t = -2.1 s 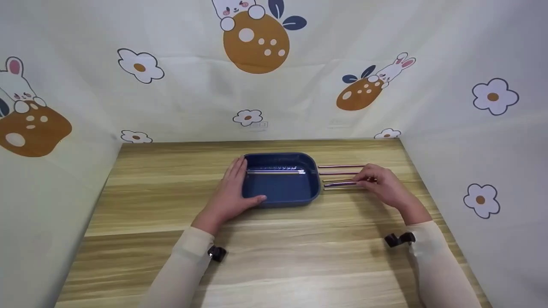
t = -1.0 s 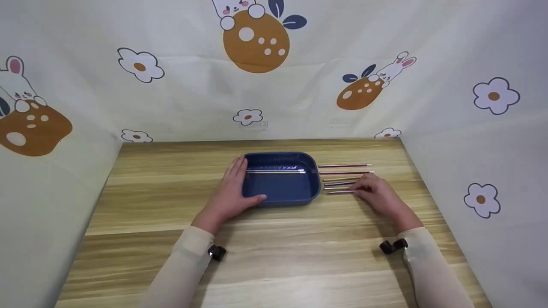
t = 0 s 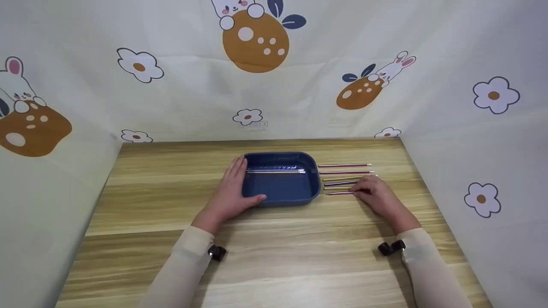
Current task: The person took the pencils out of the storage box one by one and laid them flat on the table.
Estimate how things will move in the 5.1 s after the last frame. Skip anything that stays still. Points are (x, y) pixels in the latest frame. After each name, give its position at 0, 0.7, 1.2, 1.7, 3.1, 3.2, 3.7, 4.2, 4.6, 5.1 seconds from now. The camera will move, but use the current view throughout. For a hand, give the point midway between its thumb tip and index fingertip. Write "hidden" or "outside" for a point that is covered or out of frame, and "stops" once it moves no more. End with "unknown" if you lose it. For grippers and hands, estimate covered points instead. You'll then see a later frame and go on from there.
right hand: (348, 195) (341, 185) (314, 173) (288, 174) (277, 176) stops

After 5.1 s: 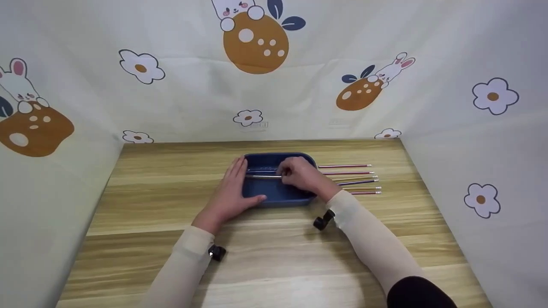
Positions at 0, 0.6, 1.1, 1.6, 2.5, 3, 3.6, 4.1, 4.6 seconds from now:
yellow pencil: (277, 177) (280, 176) (295, 176) (314, 178) (345, 183) (351, 189) (355, 192) (355, 196) (355, 198)
right hand: (277, 179) (286, 179) (302, 179) (322, 181) (349, 186) (358, 190) (360, 194) (358, 199) (357, 199)

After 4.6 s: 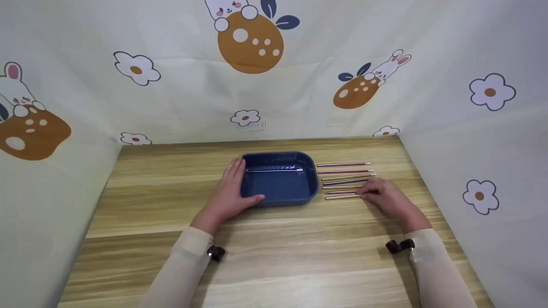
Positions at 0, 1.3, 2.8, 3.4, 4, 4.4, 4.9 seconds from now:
right hand: (356, 198) (335, 182) (275, 174) (273, 176) stops

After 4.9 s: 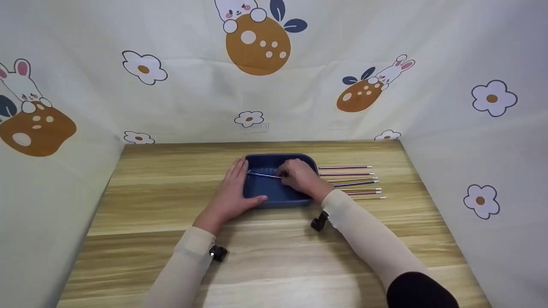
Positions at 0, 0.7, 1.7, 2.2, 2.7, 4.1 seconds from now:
blue pencil: (277, 176) (278, 178) (311, 180) (331, 183) (346, 189) (355, 204)
right hand: (276, 180) (282, 181) (315, 184) (335, 186) (349, 191) (356, 205)

